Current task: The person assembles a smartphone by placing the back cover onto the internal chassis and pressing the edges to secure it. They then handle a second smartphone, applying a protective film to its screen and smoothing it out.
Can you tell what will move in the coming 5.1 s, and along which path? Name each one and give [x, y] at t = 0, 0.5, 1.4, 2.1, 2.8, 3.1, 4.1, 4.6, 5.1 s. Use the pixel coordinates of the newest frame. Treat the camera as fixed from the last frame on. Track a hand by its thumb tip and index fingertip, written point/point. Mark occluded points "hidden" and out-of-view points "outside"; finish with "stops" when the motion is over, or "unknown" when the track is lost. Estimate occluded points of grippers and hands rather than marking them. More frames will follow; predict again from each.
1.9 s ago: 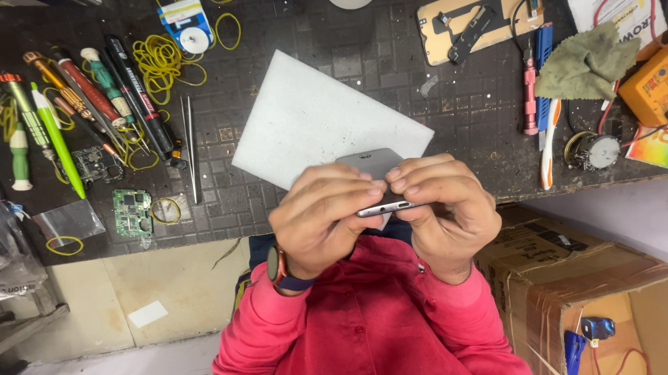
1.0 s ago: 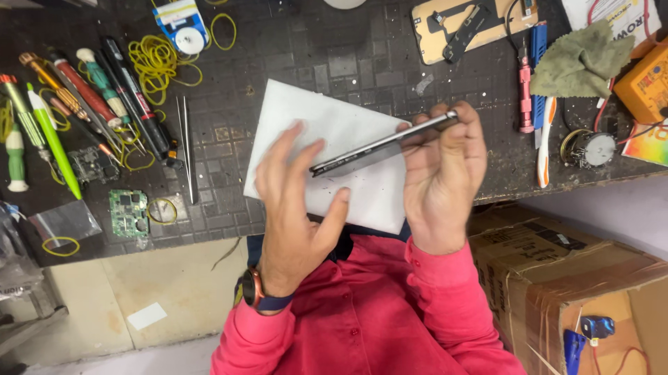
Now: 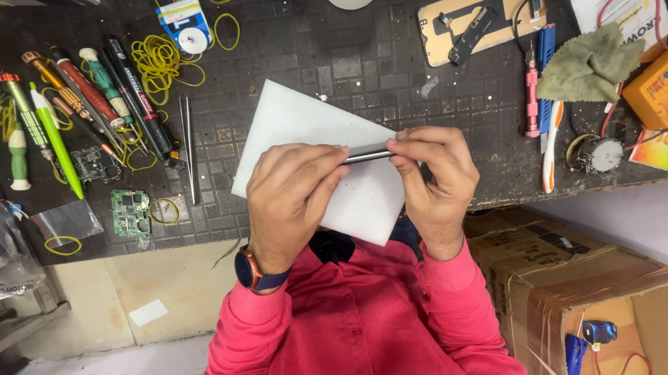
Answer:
grey smartphone with black screen: [355, 157] [357, 156] [324, 189] [363, 186] [361, 187] [361, 185] [349, 182] [334, 161] [355, 175]
left hand: [342, 170]/[340, 152] [344, 164]/[337, 155] [314, 208]/[290, 193] [342, 203]/[352, 175] [346, 199]/[350, 187] [345, 195]/[349, 184] [307, 156]/[357, 140] [285, 159]/[356, 135] [320, 217]/[371, 149]
right hand: [388, 150]/[393, 143] [387, 149]/[387, 144] [358, 174]/[365, 175] [393, 181]/[401, 162] [388, 207]/[394, 183] [386, 202]/[395, 180] [368, 125]/[371, 124] [323, 212]/[373, 131] [340, 221]/[383, 148]

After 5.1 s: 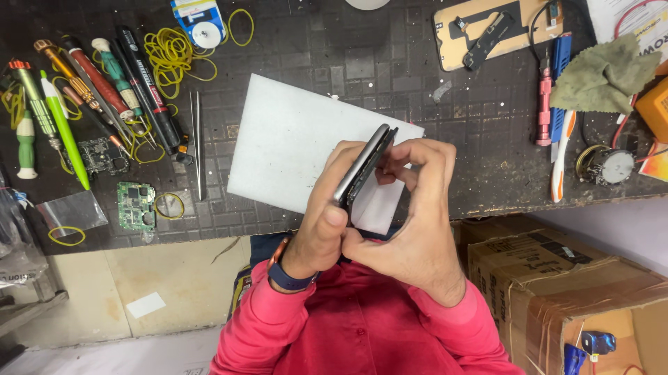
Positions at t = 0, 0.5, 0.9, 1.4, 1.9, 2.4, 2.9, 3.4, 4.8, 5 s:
grey smartphone with black screen: [365, 175] [353, 178] [352, 184] [355, 186] [353, 189] [348, 196] [346, 201] [352, 195] [326, 222] [324, 229]
left hand: [332, 216]/[381, 150] [314, 204]/[360, 134] [312, 210]/[360, 139] [312, 215]/[346, 136] [308, 218]/[341, 152] [305, 230]/[343, 167] [309, 235]/[345, 169] [330, 230]/[361, 158] [278, 239]/[295, 202] [271, 246]/[290, 213]
right hand: [347, 221]/[394, 149] [354, 222]/[399, 148] [354, 229]/[384, 152] [359, 231]/[381, 153] [355, 233]/[378, 160] [346, 235]/[377, 168] [348, 242]/[373, 177] [344, 242]/[379, 175] [361, 241]/[377, 205] [364, 239]/[380, 227]

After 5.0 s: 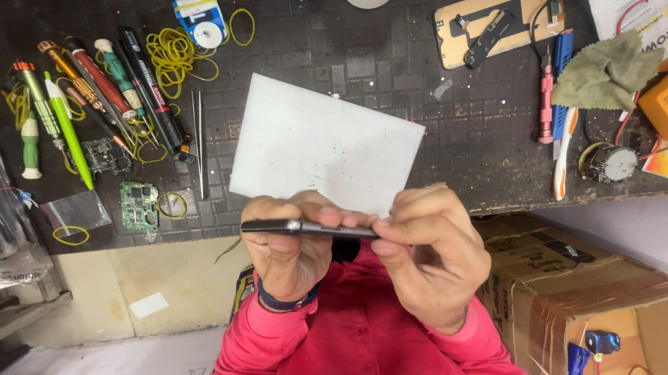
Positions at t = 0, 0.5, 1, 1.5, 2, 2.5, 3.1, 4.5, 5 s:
grey smartphone with black screen: [329, 229] [325, 271] [310, 270] [289, 239] [311, 223] [319, 226] [428, 190] [375, 202] [350, 241]
white foam pad: [326, 149] [326, 149] [326, 149] [352, 146] [350, 167] stops
left hand: [276, 245]/[294, 212] [349, 298]/[324, 268] [267, 290]/[263, 270] [260, 255]/[241, 230] [279, 229]/[264, 203] [283, 227]/[273, 207] [288, 191]/[308, 149] [364, 220]/[349, 209] [337, 247]/[336, 217]
right hand: [369, 239]/[385, 227] [362, 271]/[382, 260] [398, 279]/[389, 241] [386, 156]/[390, 135] [363, 242]/[373, 219] [366, 250]/[382, 230] [458, 213]/[489, 184] [389, 227]/[397, 191] [342, 259]/[365, 230]

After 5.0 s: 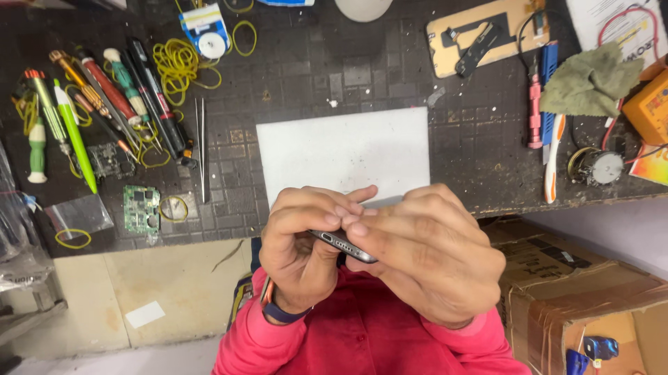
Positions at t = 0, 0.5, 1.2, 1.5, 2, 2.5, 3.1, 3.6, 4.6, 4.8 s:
grey smartphone with black screen: [350, 237] [372, 236] [366, 234] [360, 233] [350, 225] [354, 227] [360, 232] [394, 231] [365, 232] [364, 236]
left hand: [337, 243]/[336, 216] [326, 246]/[325, 225] [319, 250]/[309, 223] [315, 253]/[306, 221] [297, 238]/[283, 216] [302, 225]/[285, 217] [286, 232]/[274, 208] [300, 219]/[284, 201] [322, 232]/[318, 199] [325, 232]/[320, 200]
right hand: [342, 255]/[363, 225] [372, 255]/[401, 235] [376, 249]/[409, 228] [375, 247]/[405, 233] [376, 241]/[405, 226] [393, 234]/[421, 223] [390, 248]/[419, 216] [427, 248]/[462, 224] [395, 259]/[422, 240] [394, 255]/[421, 242]

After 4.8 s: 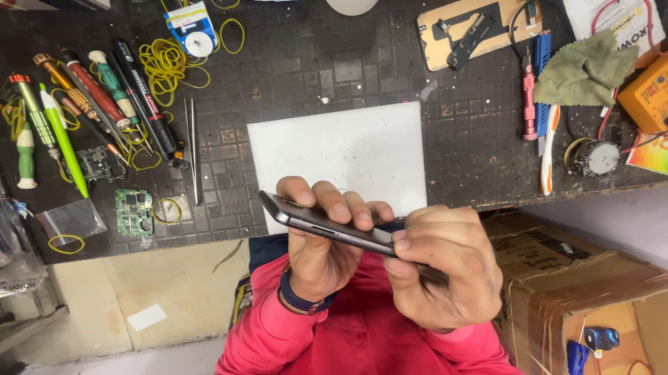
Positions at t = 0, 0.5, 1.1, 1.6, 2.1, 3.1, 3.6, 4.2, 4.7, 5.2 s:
grey smartphone with black screen: [353, 234] [317, 214] [343, 202] [331, 213] [336, 212] [140, 76] hidden hidden hidden hidden
left hand: [315, 232]/[309, 200] [296, 216]/[333, 166] [279, 210]/[293, 172] [300, 201]/[353, 168] [307, 197]/[305, 156] [157, 112]/[113, 77] outside [267, 135]/[256, 119] [313, 150]/[304, 134] unknown
right hand: [382, 252]/[409, 238] [376, 223]/[373, 199] [389, 229]/[383, 204] [378, 229]/[368, 204] [365, 255]/[361, 211] [369, 219]/[362, 193] [361, 227]/[352, 208] [362, 217]/[363, 187] [361, 218]/[362, 188] [366, 209]/[370, 180]

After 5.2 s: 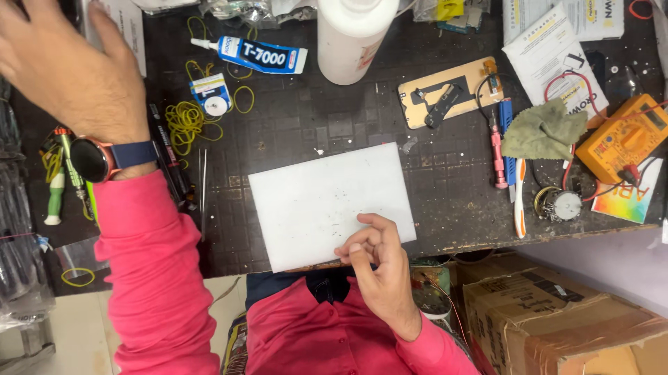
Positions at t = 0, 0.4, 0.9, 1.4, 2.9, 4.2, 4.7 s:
right hand: [355, 242]/[358, 216] [355, 240]/[357, 215] [355, 240]/[357, 217] [357, 238]/[358, 216] [359, 236]/[353, 232] [361, 230]/[372, 211] [358, 230]/[369, 212]

